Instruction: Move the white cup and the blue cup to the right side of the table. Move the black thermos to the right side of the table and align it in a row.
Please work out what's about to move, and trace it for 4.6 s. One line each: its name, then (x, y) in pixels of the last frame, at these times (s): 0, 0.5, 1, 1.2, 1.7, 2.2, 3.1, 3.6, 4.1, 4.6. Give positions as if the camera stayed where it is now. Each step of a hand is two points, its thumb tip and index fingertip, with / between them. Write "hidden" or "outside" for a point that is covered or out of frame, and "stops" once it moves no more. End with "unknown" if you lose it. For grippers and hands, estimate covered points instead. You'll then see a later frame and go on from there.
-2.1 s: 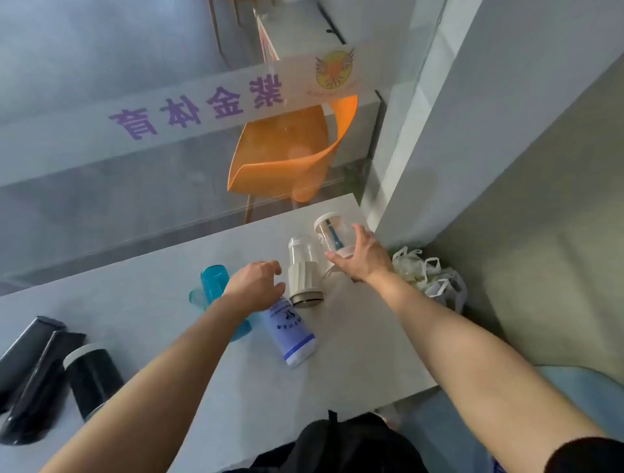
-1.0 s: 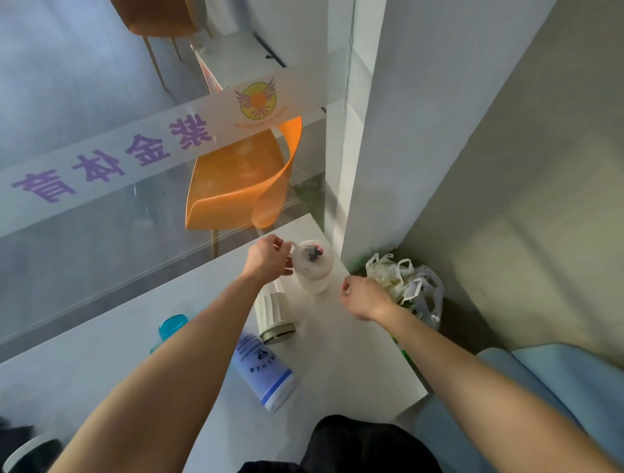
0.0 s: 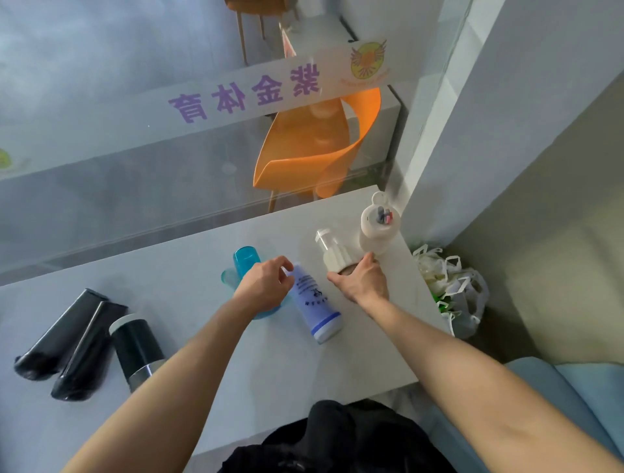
clear cup with cream sleeve and gray lid: (337, 254) (384, 278) stops
lavender bottle with blue stripes: (314, 304) (315, 299) (317, 295) (330, 267) (327, 259) stops
teal bottle with strap: (253, 278) (253, 278) (253, 278) (253, 278) (253, 278) (253, 278) (308, 308) (319, 310) (329, 311) (329, 311)
left hand: (293, 273)/(291, 268) (325, 326)/(342, 290) (328, 314)/(342, 284) (339, 284)/(320, 249) (320, 282)/(300, 253) (207, 345)/(198, 333) (206, 352)/(210, 333) (185, 371)/(187, 350) (76, 444)/(75, 421) (45, 429)/(53, 405)
right hand: (330, 273)/(364, 261) (366, 289)/(399, 259) (370, 290)/(397, 251) (369, 293)/(395, 251) (366, 288)/(391, 254) (248, 318)/(274, 282) (283, 320)/(306, 287) (255, 326)/(280, 291) (145, 392)/(156, 371) (149, 389)/(154, 344)

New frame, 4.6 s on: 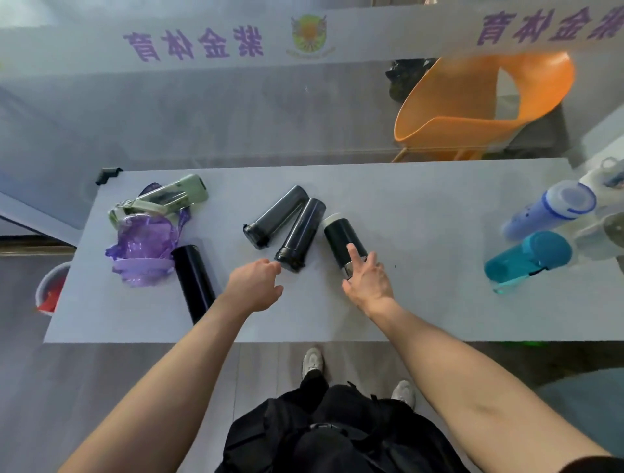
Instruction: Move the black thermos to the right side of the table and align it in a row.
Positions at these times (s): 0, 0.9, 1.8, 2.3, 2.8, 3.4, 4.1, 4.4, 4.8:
black thermos with silver band: (346, 245) (383, 241) (413, 237) stops
dark gray bottle with wrist strap: (301, 234) (316, 237) (353, 228) stops
slim all-black thermos: (195, 283) (195, 283) (195, 283) (195, 283) (195, 283) (195, 283) (201, 290) (212, 274) (224, 226)
left hand: (281, 282)/(278, 268) (317, 264)/(295, 244) (361, 237)/(348, 207) (363, 244)/(348, 198) (245, 259)/(236, 244) (187, 292)/(194, 281) (208, 309)/(225, 302) (217, 291)/(232, 266) (243, 242)/(224, 213)
right hand: (345, 280)/(353, 245) (373, 243)/(392, 216) (400, 243)/(414, 210) (393, 245)/(412, 208) (286, 248)/(286, 236) (273, 242)/(251, 225) (254, 227)/(279, 202) (266, 221)/(289, 197) (268, 219)/(282, 188)

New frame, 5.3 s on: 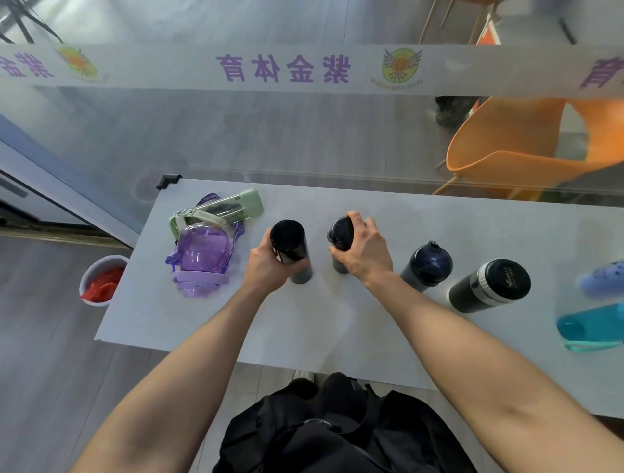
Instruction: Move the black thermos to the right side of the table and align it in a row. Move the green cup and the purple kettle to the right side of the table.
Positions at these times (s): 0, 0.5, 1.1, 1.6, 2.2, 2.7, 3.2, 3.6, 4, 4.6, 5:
green translucent bottle: (217, 212) (217, 212) (213, 213) (223, 218) (250, 174) (262, 180) stops
purple kettle bottle with lanyard: (203, 258) (203, 258) (203, 258) (203, 258) (203, 258) (203, 258) (203, 258) (195, 253) (184, 261) (182, 257) (159, 277)
left hand: (305, 262)/(284, 234) (240, 266)/(230, 251) (170, 236)/(164, 230) (192, 241)/(193, 218) (242, 172)/(249, 145) (259, 183)/(263, 149) (213, 269)/(206, 261) (195, 282)/(179, 281) (173, 227)/(176, 235) (177, 225)/(178, 221) (200, 249)/(207, 241)
right hand: (329, 247)/(347, 218) (295, 185)/(307, 180) (212, 211)/(219, 205) (222, 212)/(237, 203) (254, 244)/(268, 238) (261, 279)/(269, 275) (266, 294)/(272, 287) (241, 305)/(249, 284) (180, 291)/(203, 242) (180, 274)/(189, 240) (251, 311)/(263, 293)

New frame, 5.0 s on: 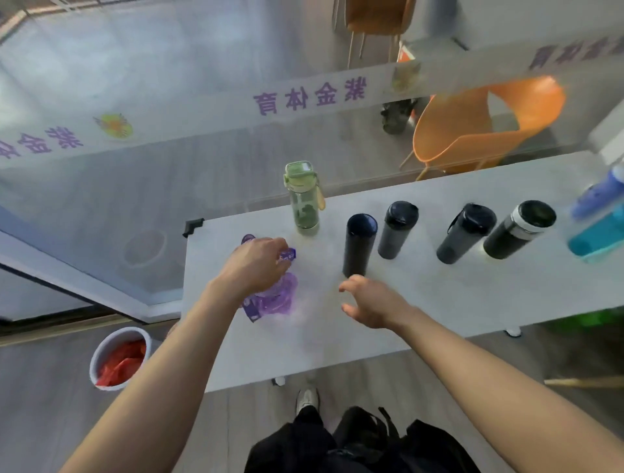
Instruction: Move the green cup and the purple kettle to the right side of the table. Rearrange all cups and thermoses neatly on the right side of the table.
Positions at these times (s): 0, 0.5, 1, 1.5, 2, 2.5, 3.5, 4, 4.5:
white bottle with loop lid: hidden outside outside outside outside outside (611, 144) (603, 143) (604, 141)
clear cup with cream sleeve and gray lid: hidden outside outside outside outside outside outside (566, 149) (565, 144)
lavender bottle with blue stripes: (599, 194) (599, 194) (599, 194) (599, 194) (600, 181) (589, 172) outside stops
purple kettle bottle with lanyard: (270, 288) (317, 290) hidden hidden hidden hidden hidden hidden hidden
left hand: (286, 258)/(285, 252) (501, 300)/(490, 282) outside outside (621, 194)/(607, 164) (596, 194)/(571, 161) outside/(623, 157) (586, 160)/(562, 135) (589, 155)/(557, 124)
right hand: (341, 304)/(341, 288) (572, 329)/(566, 310) outside outside outside outside/(623, 152) (606, 159)/(613, 134) (597, 156)/(604, 133) (597, 156)/(607, 130)

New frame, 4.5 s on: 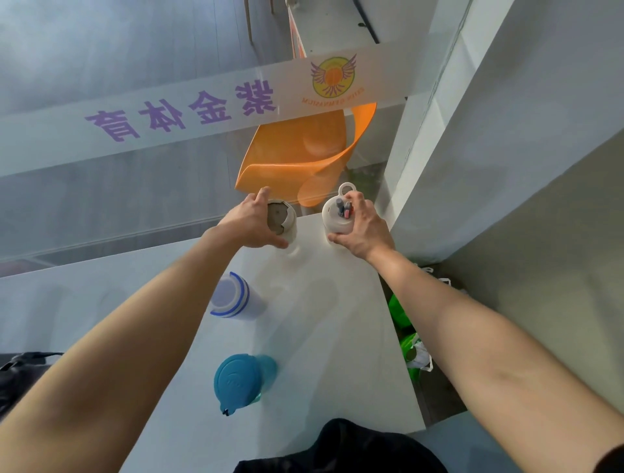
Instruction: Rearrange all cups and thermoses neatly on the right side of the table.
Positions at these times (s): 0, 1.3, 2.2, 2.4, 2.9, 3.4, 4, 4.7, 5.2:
lavender bottle with blue stripes: (234, 296) (143, 314) (142, 259) (149, 247) (152, 244) (148, 248) stops
teal bottle with strap: (241, 381) (251, 372) (223, 245) (221, 237) (224, 237) (214, 240) (201, 237) (211, 245) (211, 245)
black thermos with silver band: (103, 385) (103, 385) (103, 385) (103, 385) (103, 385) (103, 385) (103, 385) (99, 383) (113, 373)
dark gray bottle with wrist strap: (19, 380) (19, 380) (19, 380) (19, 380) (19, 380) (19, 380) (19, 380) (18, 399) (27, 382)
left hand: (292, 247)/(273, 191) (170, 316)/(162, 268) (163, 273)/(152, 233) (169, 261)/(157, 221) (163, 264)/(157, 222) (154, 268)/(148, 226) (126, 270)/(117, 228) (32, 407)/(36, 346) (40, 390)/(45, 335)
right hand: (327, 237)/(348, 198) (202, 401)/(240, 333) (203, 261)/(223, 221) (202, 248)/(219, 210) (204, 251)/(221, 212) (195, 254)/(209, 214) (168, 239)/(190, 217) (63, 400)/(104, 344) (90, 394)/(128, 343)

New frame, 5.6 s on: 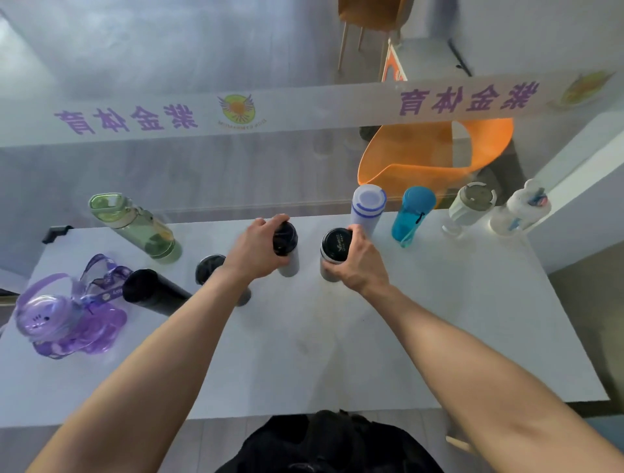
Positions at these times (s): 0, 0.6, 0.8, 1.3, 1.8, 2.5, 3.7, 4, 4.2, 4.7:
black thermos with silver band: (335, 254) (313, 214) stops
dark gray bottle with wrist strap: (286, 247) (269, 220) (267, 219) (263, 219) stops
dark gray bottle with black lid: (220, 278) (220, 278) (220, 278) (220, 278) (220, 278) (211, 280) (194, 230) (190, 226) (171, 219) (171, 219)
slim all-black thermos: (158, 294) (158, 294) (158, 294) (158, 294) (164, 295) (173, 297) (178, 236) (173, 231) (168, 229) (157, 231)
left hand: (286, 259)/(287, 219) (269, 230)/(269, 197) (265, 228)/(267, 195) (262, 228)/(264, 194) (267, 232)/(263, 183) (170, 295)/(156, 256) (175, 242)/(174, 213) (168, 239)/(175, 196) (145, 227)/(145, 182) (115, 232)/(112, 198)
right hand: (322, 262)/(346, 234) (299, 221)/(322, 198) (297, 221)/(322, 199) (296, 223)/(324, 200) (319, 259)/(339, 240) (203, 298)/(206, 249) (203, 239)/(207, 211) (198, 239)/(212, 204) (175, 233)/(198, 193) (145, 232)/(159, 205)

